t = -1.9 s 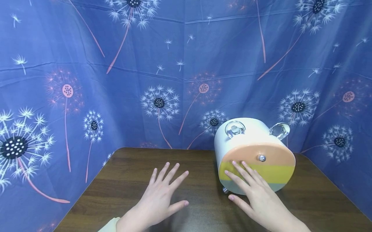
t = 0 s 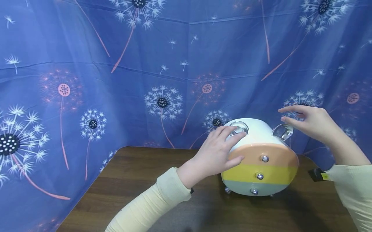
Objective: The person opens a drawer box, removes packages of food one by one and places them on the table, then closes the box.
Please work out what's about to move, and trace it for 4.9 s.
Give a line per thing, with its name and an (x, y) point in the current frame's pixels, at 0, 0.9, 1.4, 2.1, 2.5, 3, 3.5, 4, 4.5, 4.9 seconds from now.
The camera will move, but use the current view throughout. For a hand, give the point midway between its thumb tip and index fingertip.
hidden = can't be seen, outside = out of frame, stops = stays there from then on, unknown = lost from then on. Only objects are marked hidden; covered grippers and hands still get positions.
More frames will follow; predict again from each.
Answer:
left hand: (250, 146) (279, 165) (282, 172) (277, 169) (276, 169) (275, 164) (276, 163) stops
right hand: (286, 115) (287, 125) stops

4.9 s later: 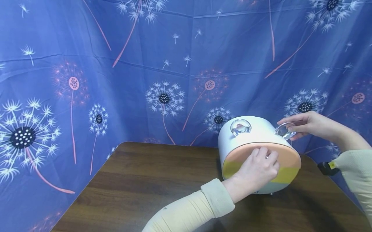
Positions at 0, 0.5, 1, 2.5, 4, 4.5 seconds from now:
peach drawer: (266, 154) (266, 156) (267, 158) (270, 166) (271, 170) (271, 170)
left hand: (279, 161) (280, 164) (284, 169) (290, 181) (292, 191) (292, 191)

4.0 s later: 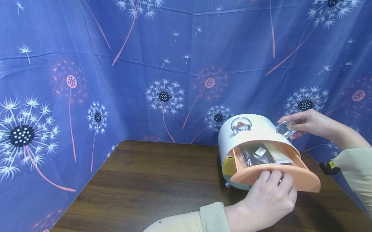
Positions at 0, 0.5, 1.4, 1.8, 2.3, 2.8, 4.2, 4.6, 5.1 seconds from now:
clear plastic food packet: (262, 155) (262, 155) (262, 155) (262, 155) (262, 155) (262, 155) (262, 155) (273, 155) (275, 155)
left hand: (293, 188) (293, 189) (294, 189) (295, 180) (293, 171) (276, 149) (265, 162) (265, 164) (267, 169)

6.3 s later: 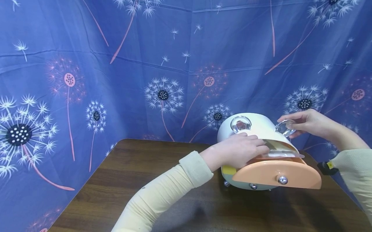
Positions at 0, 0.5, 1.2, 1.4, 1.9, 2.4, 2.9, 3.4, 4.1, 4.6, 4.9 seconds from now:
clear plastic food packet: (276, 151) (280, 151) (282, 154) (283, 153) (284, 151) (284, 149) (284, 148) (285, 149) (286, 151) (288, 152) (289, 151)
left hand: (270, 162) (275, 163) (280, 167) (282, 165) (280, 163) (280, 161) (278, 155) (283, 156) (284, 149) (284, 152) (284, 148)

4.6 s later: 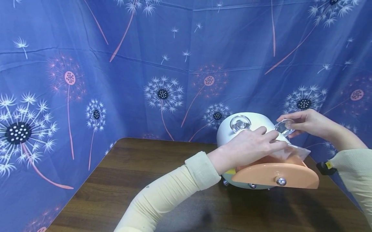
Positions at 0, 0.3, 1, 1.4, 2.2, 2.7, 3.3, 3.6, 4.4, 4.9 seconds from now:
clear plastic food packet: (287, 151) (288, 151) (294, 148) (300, 146) (303, 143) (287, 138) (261, 131) (250, 129) (225, 129) (217, 130)
left hand: (283, 151) (283, 147) (289, 138) (290, 135) (291, 123) (278, 119) (252, 114) (239, 115) (218, 117) (210, 119)

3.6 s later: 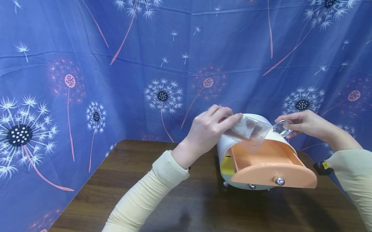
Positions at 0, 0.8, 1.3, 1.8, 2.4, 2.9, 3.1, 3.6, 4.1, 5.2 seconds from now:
clear plastic food packet: (249, 130) (224, 130) (216, 131) (207, 133) (204, 138) (201, 141) (201, 142) (201, 147) (200, 151) (200, 153)
left hand: (238, 116) (217, 118) (210, 120) (203, 123) (199, 128) (196, 131) (196, 133) (197, 138) (198, 142) (197, 147)

